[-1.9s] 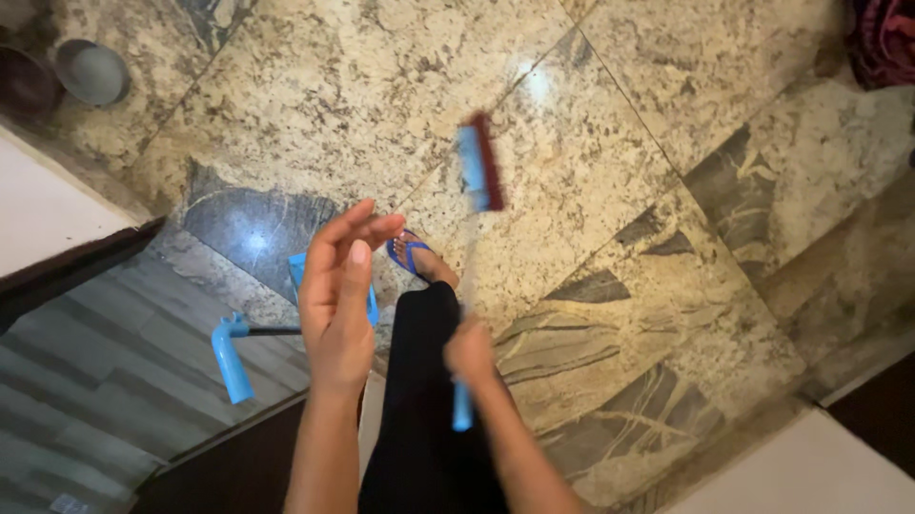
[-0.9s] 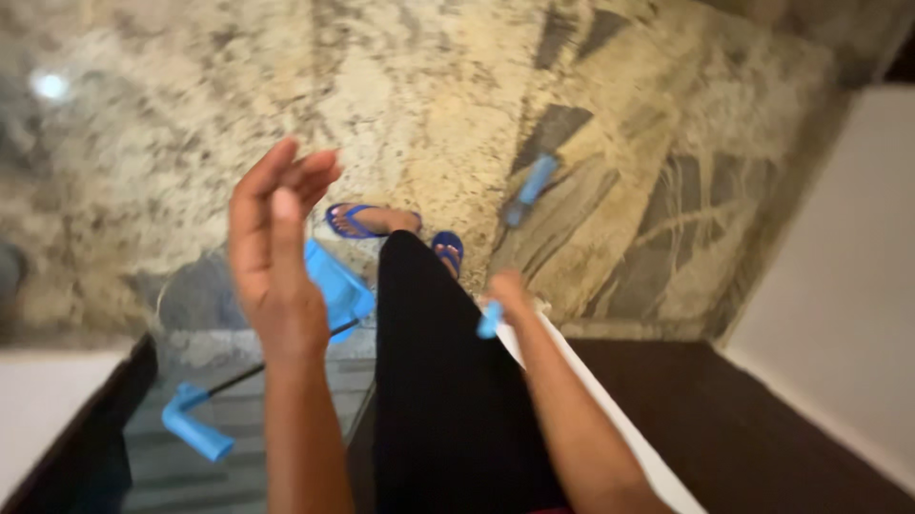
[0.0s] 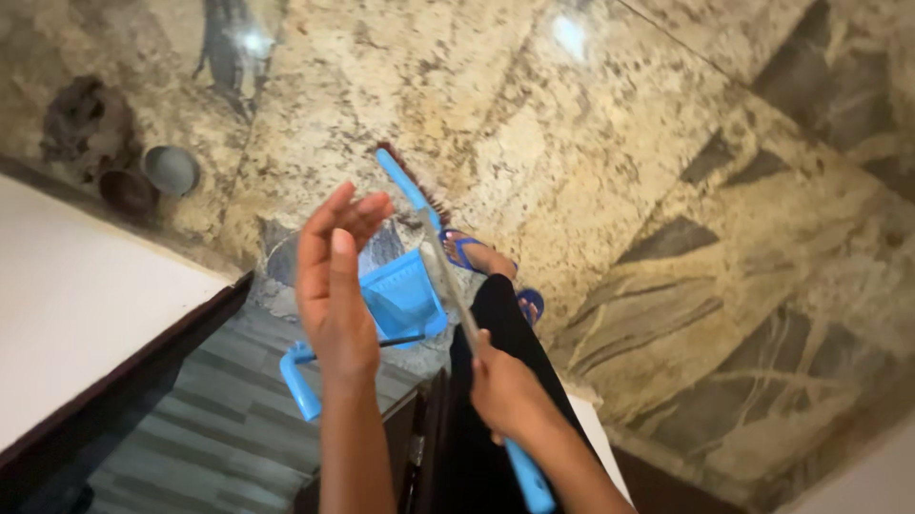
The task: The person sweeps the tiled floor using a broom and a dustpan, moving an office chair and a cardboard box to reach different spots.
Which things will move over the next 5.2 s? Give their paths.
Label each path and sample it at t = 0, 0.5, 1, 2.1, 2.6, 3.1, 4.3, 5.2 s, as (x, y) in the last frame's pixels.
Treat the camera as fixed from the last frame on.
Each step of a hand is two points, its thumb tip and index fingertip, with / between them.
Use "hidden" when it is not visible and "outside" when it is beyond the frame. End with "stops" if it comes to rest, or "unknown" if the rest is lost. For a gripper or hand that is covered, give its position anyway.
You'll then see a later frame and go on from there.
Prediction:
blue broom with dark red bristles: (452, 286) (480, 98) outside outside outside outside (363, 200) outside
left hand: (341, 233)/(347, 189) (181, 220)/(188, 177) (142, 110)/(148, 73) outside outside outside (74, 228)/(71, 203) outside
right hand: (476, 363)/(474, 337) (539, 178)/(538, 177) (435, 14)/outside outside (423, 81)/(407, 42) outside (438, 249)/(433, 215) outside

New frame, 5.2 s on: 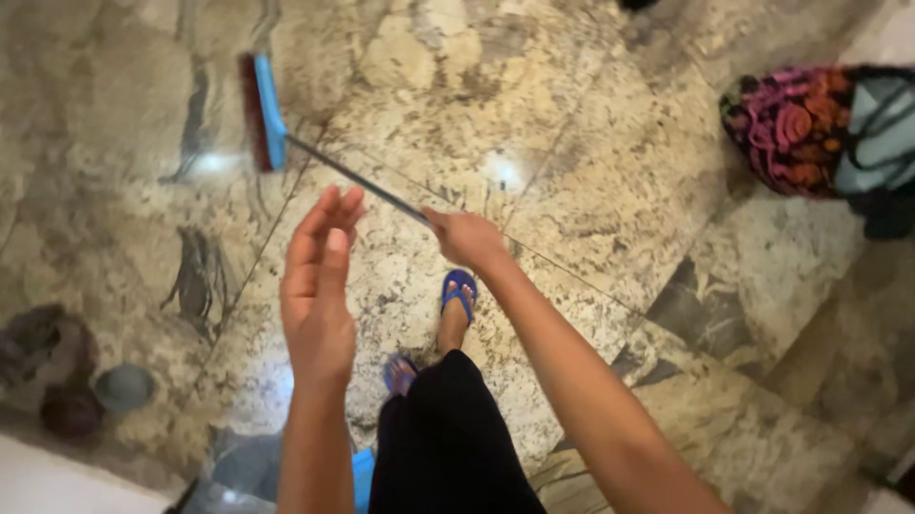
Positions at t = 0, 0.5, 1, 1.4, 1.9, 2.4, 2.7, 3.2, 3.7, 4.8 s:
blue broom with dark red bristles: (350, 174) (527, 216) (509, 311) (663, 120) (545, 336) (546, 415) (728, 337) (601, 391) (502, 489) (405, 490)
left hand: (338, 236)/(335, 193) (431, 53)/(437, 29) outside (585, 35)/(600, 26) (753, 212)/(759, 199) (904, 406)/(895, 384) outside outside outside outside
right hand: (437, 228)/(423, 211) (524, 327)/(533, 301) (472, 387)/(487, 371) (643, 162)/(638, 158) (471, 404)/(489, 397) (457, 496)/(474, 489) (659, 377)/(670, 372) (521, 409)/(541, 419) (435, 495)/(441, 501) (342, 472)/(346, 471)

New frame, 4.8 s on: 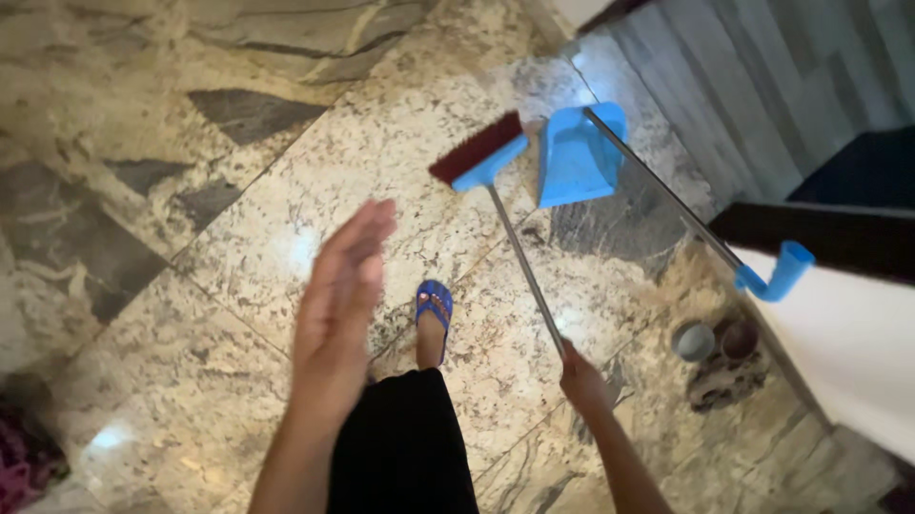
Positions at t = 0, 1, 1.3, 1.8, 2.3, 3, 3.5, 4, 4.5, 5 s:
blue broom with dark red bristles: (518, 250) (520, 220) (575, 300) (653, 183) (609, 331) (664, 296) (580, 310) (530, 387) (554, 285) (595, 219)
blue long-handled dustpan: (589, 154) (630, 145) (596, 93) (464, 125) (474, 166) (518, 146) (511, 159) (530, 129) (518, 143) (520, 143)
left hand: (379, 261)/(376, 204) (796, 161)/(780, 136) (564, 298)/(544, 237) (434, 302)/(404, 279) (583, 255)/(563, 222) (712, 163)/(701, 137) (719, 165)/(689, 129) (700, 202)/(674, 171) (644, 306)/(626, 280) (646, 304)/(630, 278)
right hand: (564, 354)/(561, 333) (543, 318)/(540, 299) (593, 405)/(589, 387) (635, 270)/(626, 265) (607, 441)/(595, 441) (610, 343)/(628, 341) (499, 383)/(518, 372) (483, 386)/(476, 384) (505, 265)/(499, 280) (503, 279)/(498, 278)

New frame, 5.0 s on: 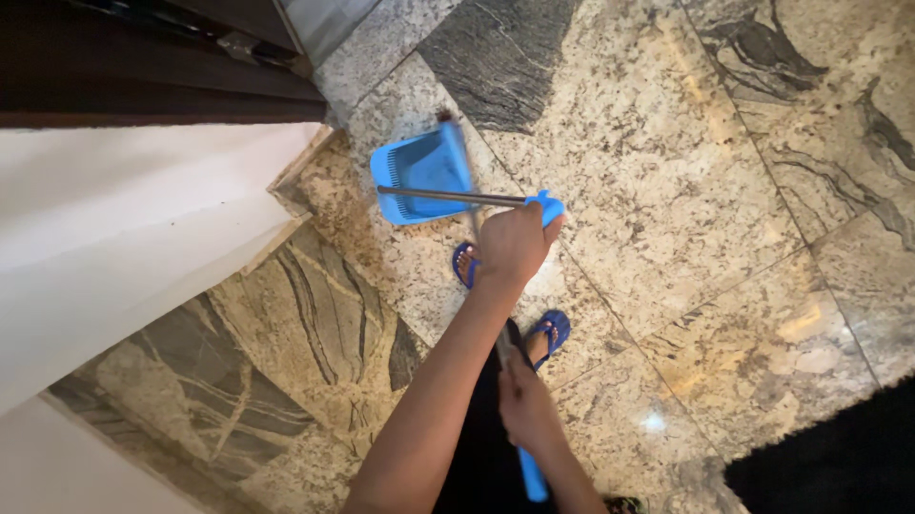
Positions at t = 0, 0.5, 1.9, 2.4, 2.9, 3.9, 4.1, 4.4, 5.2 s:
blue broom with dark red bristles: (476, 236) (452, 243) (556, 125) (463, 277) (434, 96) (726, 268) (583, 274) (442, 315) (584, 352)
blue long-handled dustpan: (422, 181) (410, 189) (375, 215) (363, 204) (343, 213) (388, 228) (398, 246) (380, 274) (342, 339)
left hand: (562, 219)/(534, 226) (546, 225)/(518, 232) (444, 223)/(424, 235) (431, 203)/(416, 214) (352, 206)/(352, 231) (402, 264)/(384, 266) (427, 273)/(408, 271) (449, 264)/(423, 263) (376, 349)/(353, 346)
right hand: (502, 372)/(509, 349) (476, 364)/(481, 339) (556, 227)/(570, 208) (493, 361)/(498, 325) (475, 183)/(477, 148) (695, 323)/(689, 326) (557, 339)/(570, 324) (427, 383)/(446, 357) (548, 396)/(551, 392)

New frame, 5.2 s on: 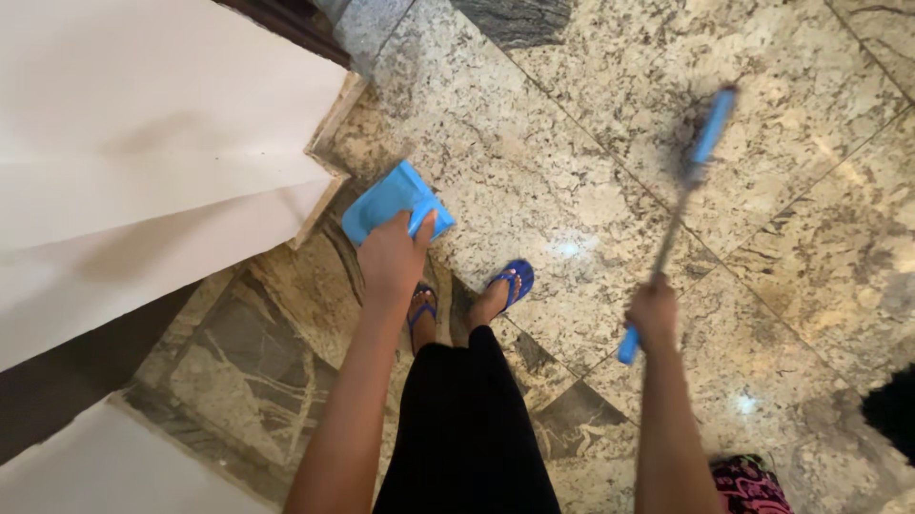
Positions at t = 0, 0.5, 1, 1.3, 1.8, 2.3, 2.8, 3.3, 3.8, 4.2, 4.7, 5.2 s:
blue broom with dark red bristles: (673, 226) (445, 330) (428, 173) (406, 198) (448, 293) (399, 331) (533, 243) hidden hidden hidden hidden outside
blue long-handled dustpan: (396, 208) (355, 235) (324, 252) (344, 261) (335, 248) (318, 282) (345, 283) hidden hidden hidden hidden hidden
left hand: (435, 213)/(409, 222) (444, 215)/(425, 227) (334, 240)/(333, 262) (311, 228)/(317, 252) (317, 219)/(322, 246) (348, 222)/(350, 241) (319, 256)/(344, 311) unknown
right hand: (639, 285)/(640, 285) (461, 385)/(465, 357) (473, 256)/(470, 223) (475, 264)/(463, 236) (519, 385)/(509, 345) (441, 402)/(441, 368) (584, 387)/(549, 326) unknown

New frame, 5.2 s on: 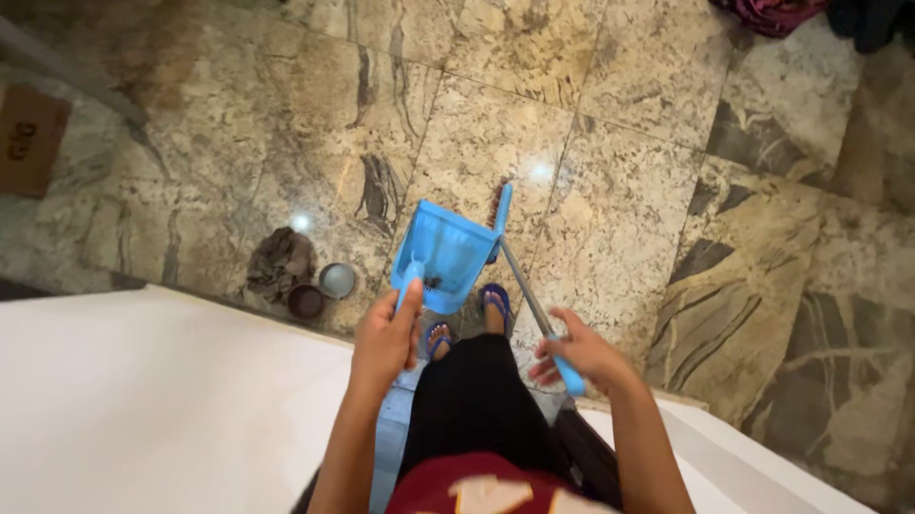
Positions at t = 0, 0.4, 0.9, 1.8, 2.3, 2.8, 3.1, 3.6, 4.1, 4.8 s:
blue broom with dark red bristles: (523, 283) (545, 252) (526, 177) (662, 306) (541, 372) (615, 400) (594, 426) (510, 411) (546, 366) (488, 374)
blue long-handled dustpan: (442, 258) (438, 240) (467, 236) (529, 254) (546, 277) (531, 322) (516, 357) (474, 388) (442, 401) (420, 404)
left hand: (414, 286)/(419, 317) (442, 287)/(440, 312) (472, 256)/(462, 273) (517, 279)/(498, 294) (535, 298)/(519, 308) (516, 360)/(499, 376) (500, 406)/(488, 416) (485, 411)/(473, 420) (486, 405)/(475, 416) (481, 414)/(471, 422)
right hand: (545, 344)/(542, 327) (558, 299)/(560, 311) (538, 225)/(540, 238) (653, 368)/(661, 357) (530, 451)/(540, 440) (592, 446)/(601, 445) (570, 466)/(569, 466) (499, 474)/(507, 460) (548, 430)/(554, 412) (520, 445)/(521, 429)

